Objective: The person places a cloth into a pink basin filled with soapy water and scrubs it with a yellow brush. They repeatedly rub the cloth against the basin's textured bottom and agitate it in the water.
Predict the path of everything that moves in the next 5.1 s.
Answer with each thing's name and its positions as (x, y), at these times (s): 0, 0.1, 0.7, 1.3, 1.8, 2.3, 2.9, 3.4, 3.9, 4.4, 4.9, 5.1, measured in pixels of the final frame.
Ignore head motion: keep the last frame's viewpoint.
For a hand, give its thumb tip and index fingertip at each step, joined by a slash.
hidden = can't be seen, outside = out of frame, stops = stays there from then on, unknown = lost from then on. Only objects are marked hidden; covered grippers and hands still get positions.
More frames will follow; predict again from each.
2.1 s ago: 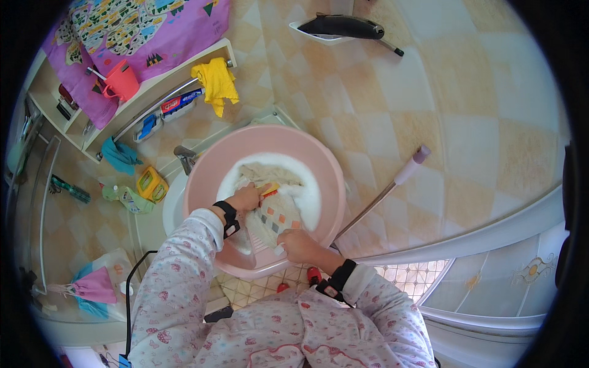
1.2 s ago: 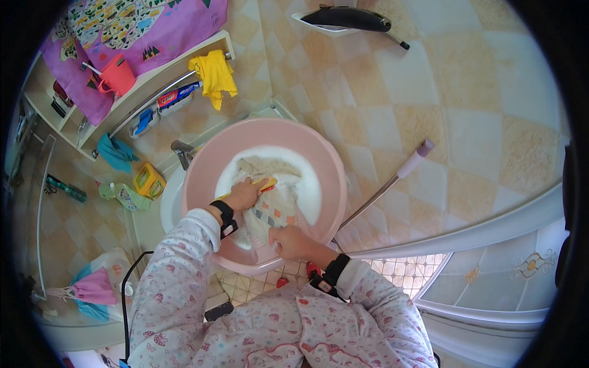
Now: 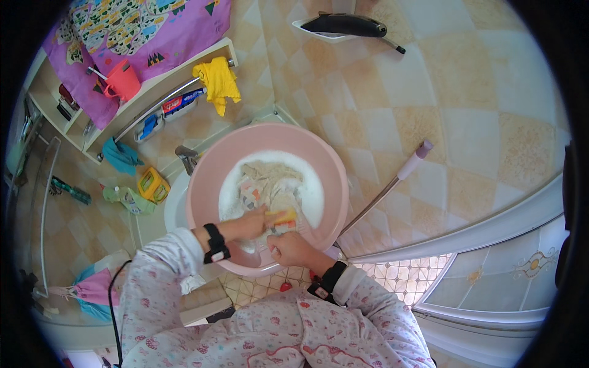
yellow scrub brush: (281, 218) (262, 189) (270, 200) (263, 190) (271, 184) (275, 188) (289, 216) (276, 218) (275, 214) (275, 202) (277, 182) (304, 191)
beige cloth with checkered patch: (271, 196) (274, 202) (272, 192) (273, 204) (274, 204) (276, 204) (270, 195) (268, 195) (268, 194) (271, 191) (286, 215) (288, 210)
left hand: (271, 220)/(284, 204) (263, 206)/(275, 189) (259, 211)/(271, 195) (260, 204)/(272, 188) (267, 194)/(277, 180) (272, 199)/(284, 185) (276, 218)/(290, 206) (270, 219)/(282, 207) (265, 221)/(284, 209) (270, 213)/(284, 200) (300, 198)/(303, 196) (295, 195)/(302, 191)
right hand: (277, 252)/(275, 248) (277, 254)/(275, 249) (271, 243)/(273, 239) (272, 256)/(275, 245) (275, 254)/(277, 245) (274, 255)/(277, 246) (267, 261)/(269, 251) (267, 259)/(271, 249) (267, 258)/(271, 248) (268, 256)/(269, 246) (265, 255)/(265, 240) (265, 254)/(267, 239)

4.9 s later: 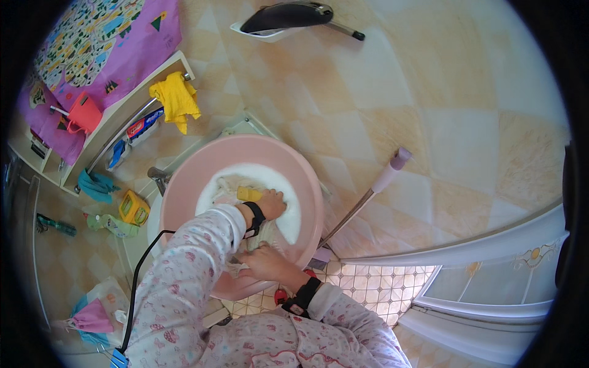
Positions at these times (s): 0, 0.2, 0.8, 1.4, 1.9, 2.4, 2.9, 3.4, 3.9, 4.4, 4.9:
yellow scrub brush: (252, 194) (281, 201) (245, 200) (268, 215) (244, 227) (252, 210) (272, 219) (270, 187) (259, 158) (250, 214) (248, 224)
beige cloth with checkered patch: (260, 232) (262, 227) (248, 224) (241, 212) (236, 215) (235, 234) (255, 220) (244, 223) (241, 221) (232, 217) (235, 219)
left hand: (277, 209)/(280, 206) (272, 206)/(279, 201) (240, 215)/(242, 193) (255, 242)/(248, 223) (232, 257)/(232, 250) (241, 282)/(235, 267) (238, 219)/(237, 213) (219, 234)/(221, 226) (199, 226)/(206, 221) (250, 251)/(242, 235) (245, 243)/(239, 234)
right hand: (242, 275)/(241, 260) (242, 274)/(243, 259) (246, 277)/(245, 263) (260, 223)/(268, 203) (260, 235)/(249, 221) (263, 223)/(257, 210) (285, 229)/(278, 215) (272, 204)/(285, 192) (269, 177)/(273, 168) (261, 219)/(253, 200) (257, 229)/(250, 219)

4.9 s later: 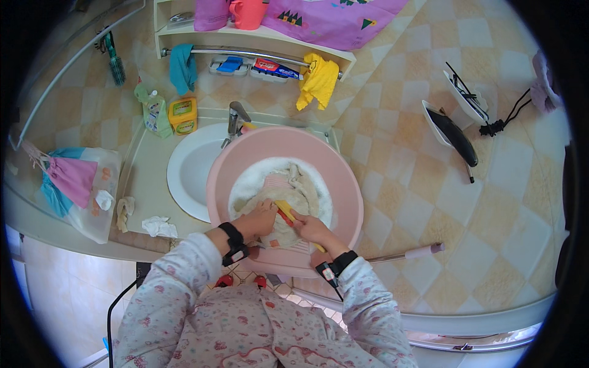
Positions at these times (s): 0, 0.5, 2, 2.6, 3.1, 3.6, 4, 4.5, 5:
yellow scrub brush: (287, 213) (297, 203) (282, 209) (298, 187) (261, 181) (296, 189) (289, 195) (299, 191) (304, 189)
beige cloth with checkered patch: (281, 202) (284, 213) (288, 214) (288, 217) (283, 221) (288, 218) stops
left hand: (274, 226)/(274, 216) (269, 236)/(273, 232) (272, 244)/(273, 239) (271, 243)/(272, 239) (271, 250)/(276, 231) (267, 252)/(276, 220) (266, 251)/(277, 220) (266, 252)/(275, 221) (266, 251)/(272, 217)
right hand: (294, 223)/(291, 211) (303, 219)/(301, 207) (294, 217)/(287, 205) (301, 200)/(299, 185) (269, 184)/(270, 180) (302, 208)/(303, 203) (296, 210)/(297, 204) (300, 205)/(300, 193) (304, 203)/(304, 191)

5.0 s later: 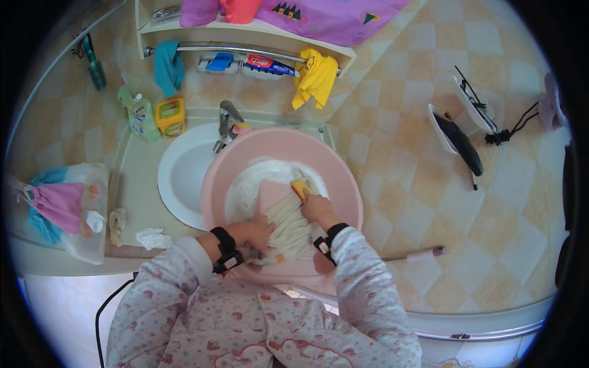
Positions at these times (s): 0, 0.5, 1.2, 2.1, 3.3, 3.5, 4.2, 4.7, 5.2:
yellow scrub brush: (302, 190) (305, 191) (286, 219) (285, 220) (302, 205) (290, 215) (286, 203) (281, 217) (281, 217)
beige cloth with checkered patch: (289, 225) (286, 225) (293, 210) (284, 214) (280, 209) (285, 205) (281, 206) (283, 202) (285, 202)
left hand: (266, 257)/(270, 221) (264, 254)/(265, 220) (274, 243)/(266, 225) (251, 232)/(251, 227) (264, 243)/(269, 235) (265, 242)/(273, 233) (264, 242)/(279, 236) (265, 243)/(284, 240) (267, 244)/(286, 241)
right hand: (302, 206)/(301, 192) (305, 207)/(305, 193) (294, 235)/(293, 220) (295, 233)/(298, 219) (307, 221)/(307, 208) (300, 227)/(298, 213) (294, 217)/(292, 202) (292, 226)/(287, 209) (292, 228)/(284, 214)

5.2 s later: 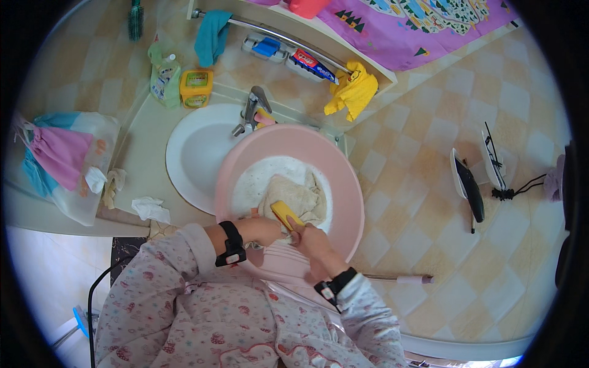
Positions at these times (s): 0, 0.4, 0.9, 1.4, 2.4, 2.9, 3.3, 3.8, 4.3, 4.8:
yellow scrub brush: (286, 215) (282, 213) (285, 186) (291, 169) (294, 189) (296, 197) (292, 198) (308, 207) (303, 217) (290, 214)
beige cloth with checkered patch: (294, 201) (292, 199) (288, 209) (284, 204) (283, 209) (281, 205) (286, 202) (289, 204) (286, 202) (296, 196)
left hand: (267, 239)/(285, 239) (264, 239)/(285, 239) (264, 241)/(285, 244) (273, 249)/(286, 225) (271, 243)/(289, 238) (268, 240)/(289, 237) (267, 239)/(289, 239) (267, 236)/(276, 233) (267, 200)/(266, 197) (270, 219)/(270, 215)
right hand: (294, 228)/(289, 213) (291, 221)/(287, 210) (291, 197)/(291, 183) (296, 176)/(295, 173) (297, 206)/(293, 193) (299, 209)/(298, 195) (301, 214)/(298, 200) (309, 220)/(311, 206) (303, 233)/(306, 219) (294, 233)/(294, 219)

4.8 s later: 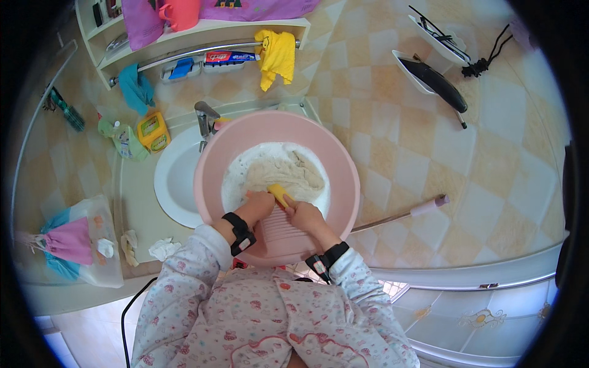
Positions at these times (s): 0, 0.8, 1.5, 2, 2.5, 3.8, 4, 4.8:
yellow scrub brush: (281, 196) (301, 196) (310, 209) (289, 205) (281, 201) (283, 205) (290, 179) (293, 207)
beige cloth with checkered patch: (281, 177) (278, 183) (281, 182) (283, 179) (276, 182) (275, 184) (269, 190) hidden
left hand: (268, 208)/(267, 205) (261, 225)/(260, 222) (258, 226)/(261, 210) (274, 220)/(275, 213) (257, 231)/(261, 225) (256, 241)/(261, 238) (256, 240)/(259, 237) unknown
right hand: (292, 211)/(287, 198) (300, 210)/(301, 196) (309, 215)/(310, 215) (296, 222)/(297, 208) (289, 214)/(287, 201) (289, 219)/(287, 207) (291, 194)/(294, 180) (298, 220)/(300, 209)

